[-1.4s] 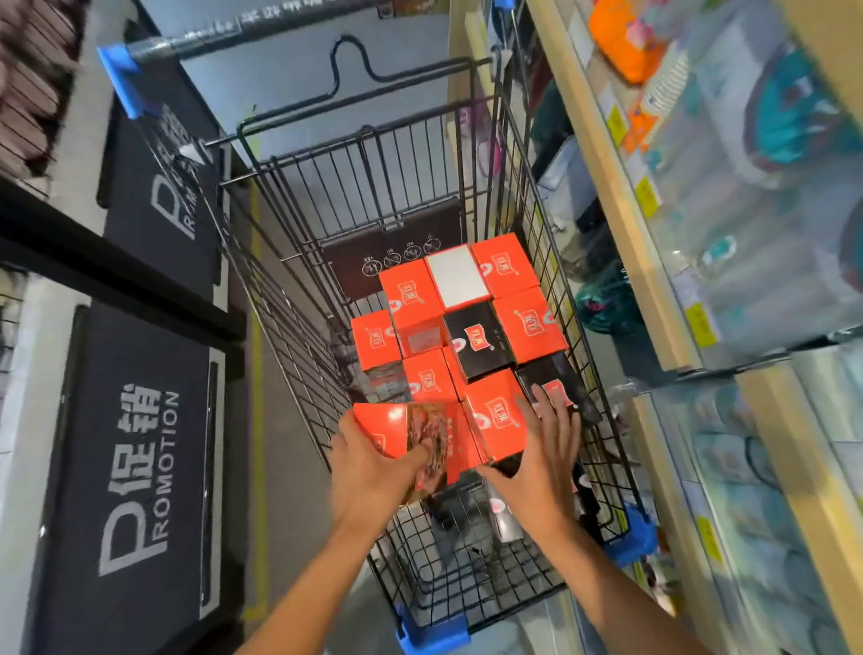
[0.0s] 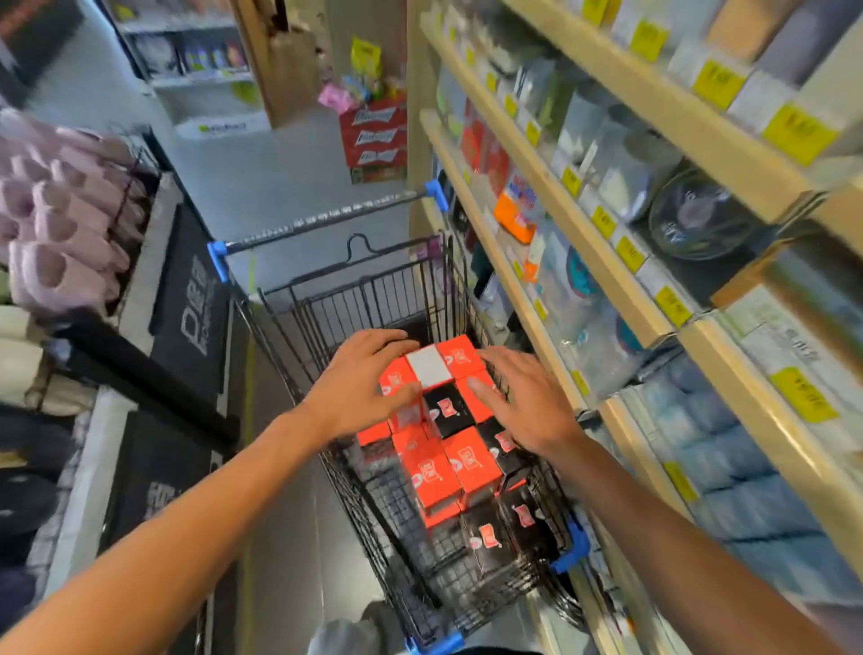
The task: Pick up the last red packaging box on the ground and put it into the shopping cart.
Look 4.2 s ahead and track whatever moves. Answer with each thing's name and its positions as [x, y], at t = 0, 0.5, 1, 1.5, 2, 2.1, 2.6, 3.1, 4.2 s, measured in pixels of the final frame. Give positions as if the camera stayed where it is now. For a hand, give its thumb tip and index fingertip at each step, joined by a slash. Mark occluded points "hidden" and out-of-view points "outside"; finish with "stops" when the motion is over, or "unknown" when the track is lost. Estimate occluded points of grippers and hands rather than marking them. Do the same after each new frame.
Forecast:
left hand: [416, 386]/[409, 351] [408, 379]/[439, 326] outside/[780, 610] unknown
right hand: [473, 381]/[479, 353] [492, 408]/[522, 353] outside unknown

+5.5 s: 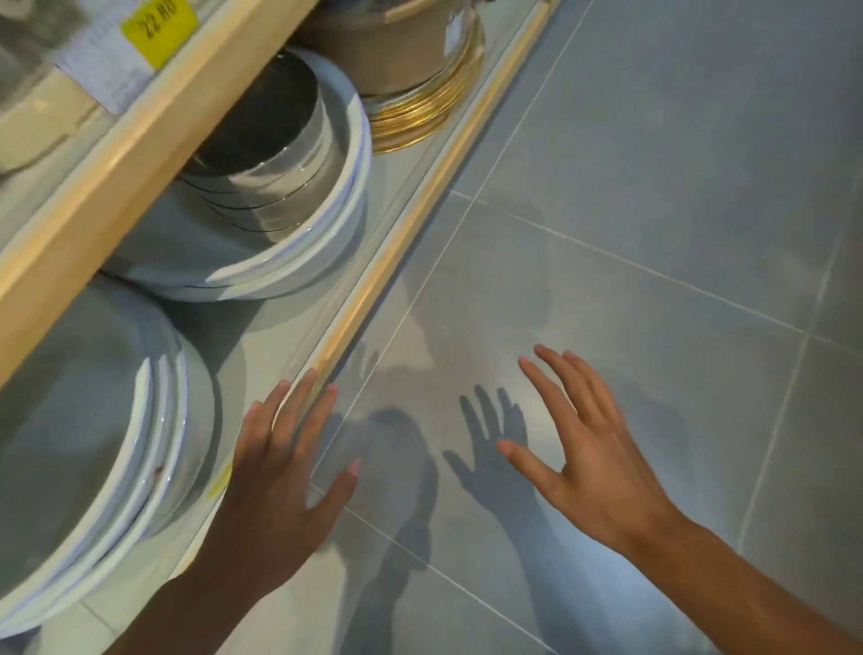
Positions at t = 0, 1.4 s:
left hand: [354, 467]/[332, 394] outside
right hand: [506, 440]/[526, 359] outside

